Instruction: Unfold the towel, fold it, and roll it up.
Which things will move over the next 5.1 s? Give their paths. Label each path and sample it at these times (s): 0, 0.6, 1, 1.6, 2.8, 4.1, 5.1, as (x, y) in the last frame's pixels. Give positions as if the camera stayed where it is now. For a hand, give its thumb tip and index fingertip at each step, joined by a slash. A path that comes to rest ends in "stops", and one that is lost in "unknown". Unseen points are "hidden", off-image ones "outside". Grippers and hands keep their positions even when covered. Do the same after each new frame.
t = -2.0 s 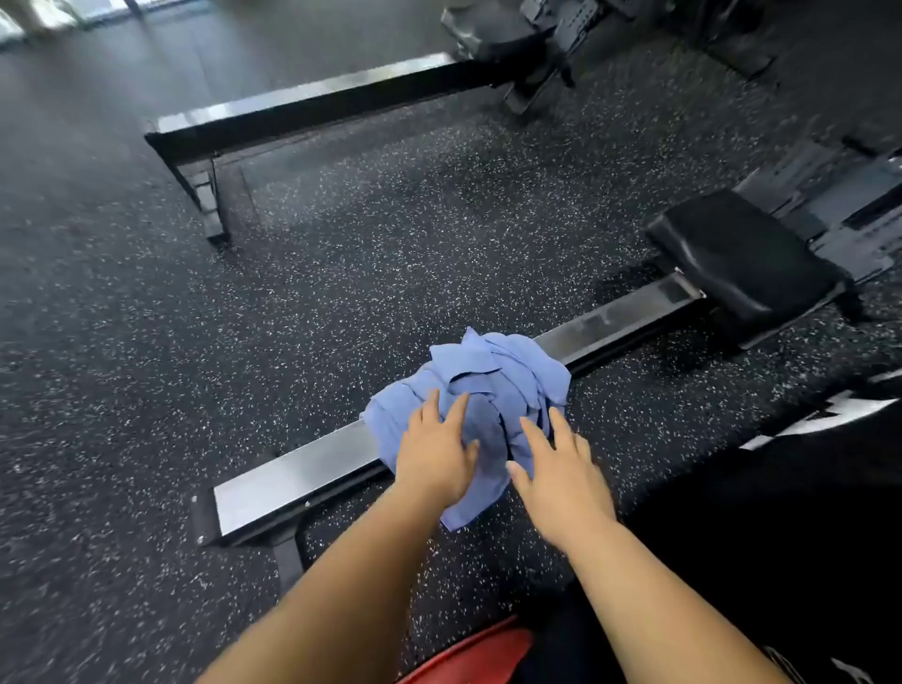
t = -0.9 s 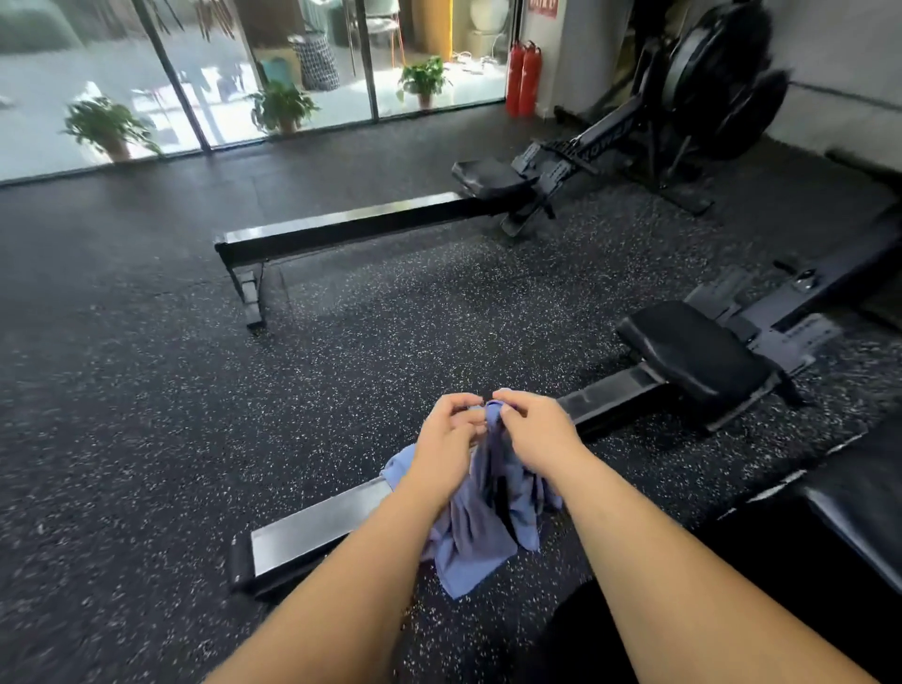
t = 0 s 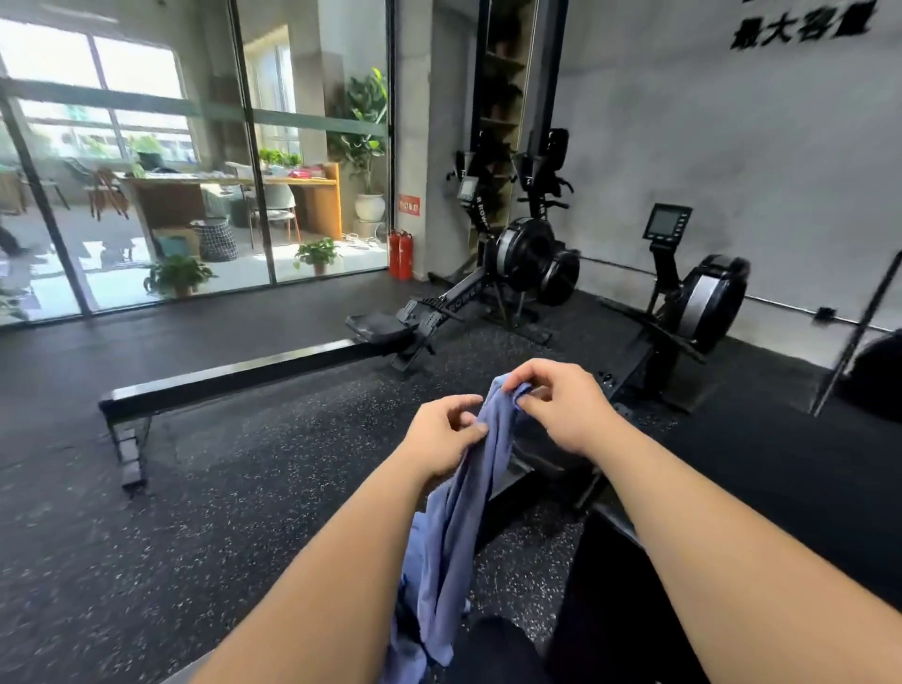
blue towel: (462, 515) (734, 535) outside outside (860, 652) (886, 663) (867, 644)
left hand: (481, 429)/(484, 407) (663, 417)/(674, 409) (809, 409)/(831, 410) (895, 655)/(850, 595) (835, 578)/(814, 537) (806, 673)/(798, 634) (776, 600)/(775, 595)
right hand: (531, 403)/(513, 398) (849, 415)/(809, 404) outside outside outside outside outside

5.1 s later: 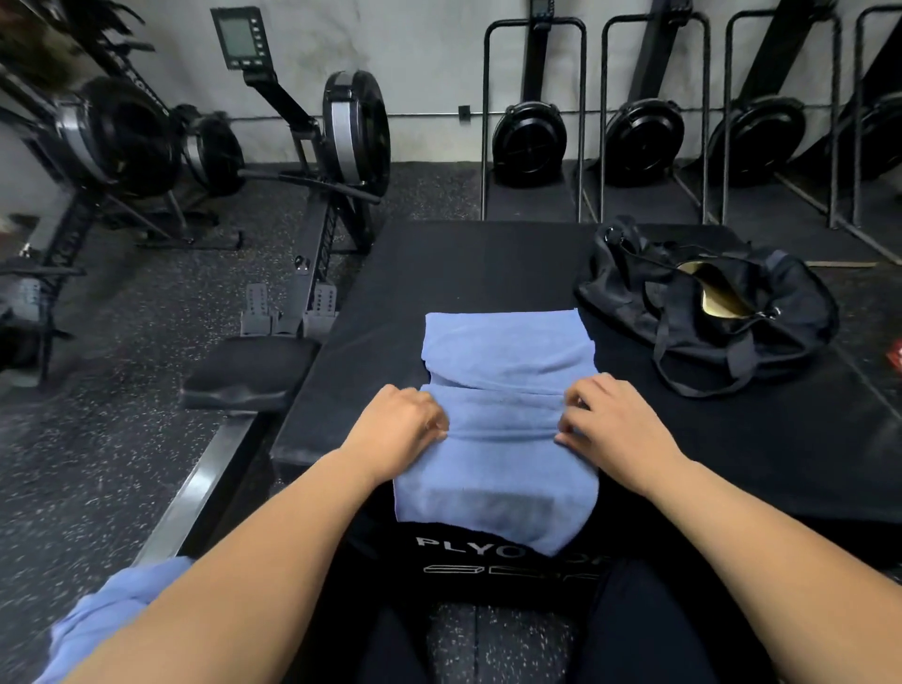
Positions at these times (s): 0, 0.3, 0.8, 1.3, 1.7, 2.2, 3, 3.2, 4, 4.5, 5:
blue towel: (503, 426) (507, 415) (505, 413) (510, 411) (511, 411) (510, 409) (510, 382) (510, 383) (510, 375) (513, 365) (508, 379)
left hand: (442, 435)/(440, 432) (452, 374)/(458, 370) (445, 447)/(445, 435) (434, 475)/(430, 448) (411, 459)/(412, 460) (418, 482)/(419, 464) (420, 437)/(427, 430) (415, 422)/(421, 418) (410, 382)/(414, 383) (418, 310)/(421, 315) (430, 310)/(433, 313)
right hand: (560, 432)/(578, 428) (577, 367)/(583, 367) (566, 444)/(581, 435) (565, 492)/(573, 464) (589, 460)/(592, 462) (584, 482)/(588, 473) (590, 446)/(591, 434) (600, 429)/(598, 427) (610, 378)/(606, 371) (591, 306)/(588, 305) (575, 311)/(575, 310)

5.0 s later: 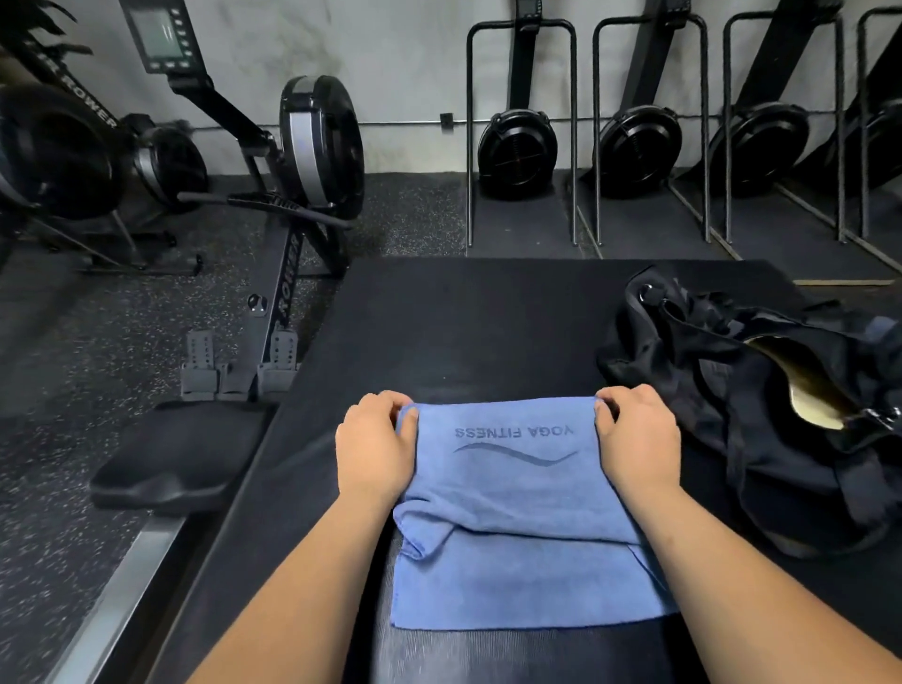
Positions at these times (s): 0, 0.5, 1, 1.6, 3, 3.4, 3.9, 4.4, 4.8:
blue towel: (519, 511) (519, 509) (530, 504) (589, 556) outside outside (512, 653) (498, 592) (494, 571)
left hand: (406, 409)/(410, 412) (411, 415)/(409, 414) (391, 403)/(389, 395) (231, 369)/(216, 378) unknown
right hand: (606, 404)/(604, 399) (602, 406)/(603, 407) (661, 393)/(647, 380) outside unknown

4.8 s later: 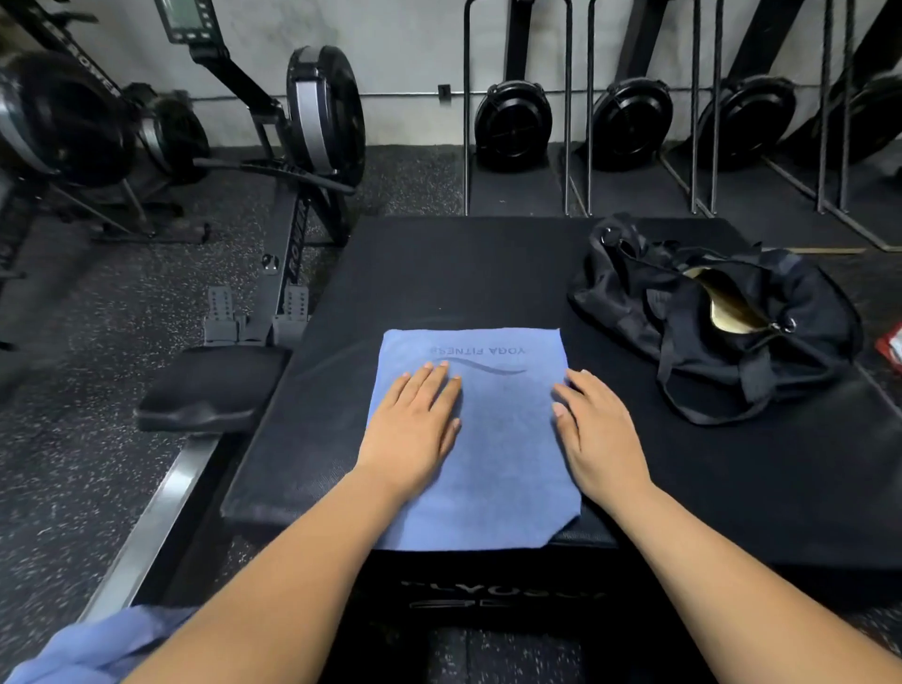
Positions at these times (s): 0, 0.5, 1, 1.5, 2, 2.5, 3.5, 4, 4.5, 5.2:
left hand: (457, 418)/(449, 381) (521, 495)/(513, 437) (523, 496)/(513, 435) (524, 495)/(512, 435) (523, 496)/(512, 436) (525, 500)/(512, 436) (503, 440)/(489, 391) (502, 440)/(486, 388) (494, 436)/(462, 386) (465, 566)/(468, 481)
right hand: (558, 405)/(557, 394) (590, 497)/(586, 466) (573, 519)/(576, 446) (540, 493)/(538, 452) (573, 513)/(563, 463) (600, 517)/(598, 503) (533, 382)/(535, 366) (514, 380)/(528, 353) (509, 422)/(526, 381) (532, 519)/(527, 455)

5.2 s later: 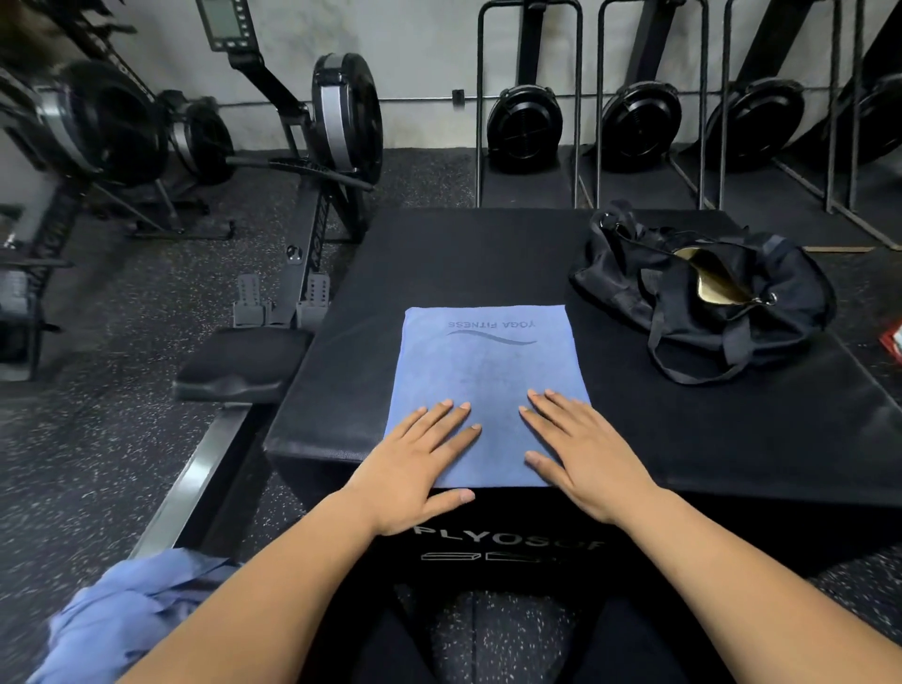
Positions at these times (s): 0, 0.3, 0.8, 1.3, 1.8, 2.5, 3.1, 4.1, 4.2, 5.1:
blue towel: (488, 395) (490, 400) (491, 386) (493, 400) (495, 399) (492, 380) (491, 379) (503, 381) stops
left hand: (471, 490)/(475, 423) (452, 493)/(468, 441) (416, 452)/(411, 452) (398, 438)/(389, 450) (392, 377)/(399, 383) (410, 367)/(410, 346) (419, 369)/(404, 334) (449, 392)/(432, 356) (449, 392)/(432, 356) (456, 400)/(448, 364)
right hand: (529, 452)/(527, 404) (538, 494)/(538, 426) (588, 451)/(589, 449) (607, 429)/(609, 436) (600, 377)/(593, 373) (581, 357)/(564, 340) (569, 365)/(568, 344) (501, 397)/(505, 364) (495, 404)/(492, 370) (479, 377)/(508, 351)

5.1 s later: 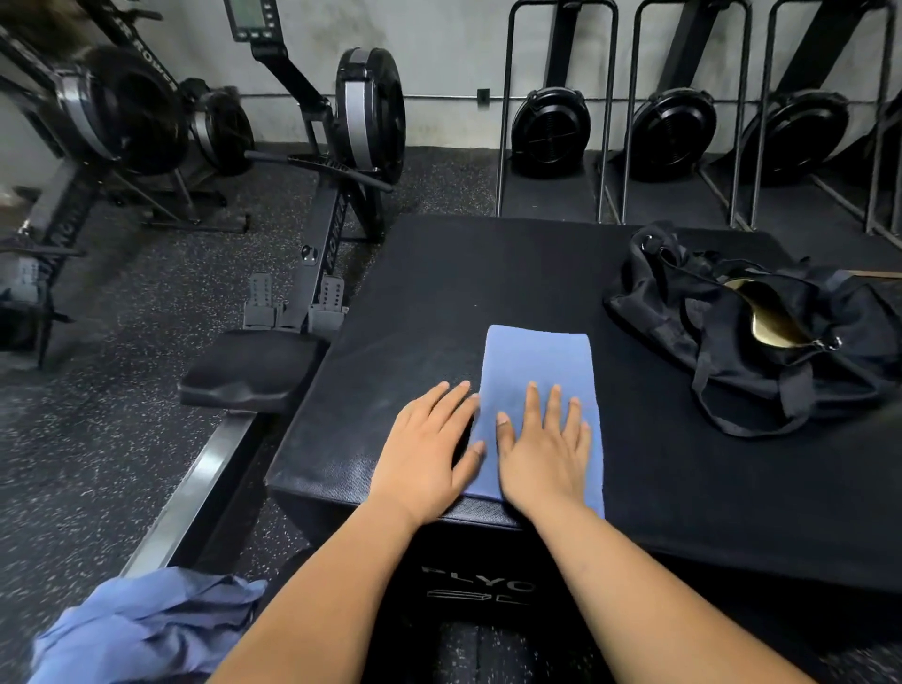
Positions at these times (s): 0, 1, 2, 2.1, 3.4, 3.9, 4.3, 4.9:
left hand: (480, 441)/(471, 398) (493, 504)/(485, 476) (480, 470)/(473, 472) (480, 468)/(474, 463) (476, 453)/(470, 456) (484, 477)/(482, 448) (477, 454)/(477, 456) (472, 444)/(487, 442)
right hand: (505, 416)/(537, 386) (578, 508)/(582, 489) (587, 492)/(603, 494) (589, 491)/(606, 490) (595, 471)/(608, 474) (593, 488)/(595, 463) (606, 465)/(599, 458) (596, 445)/(597, 439)

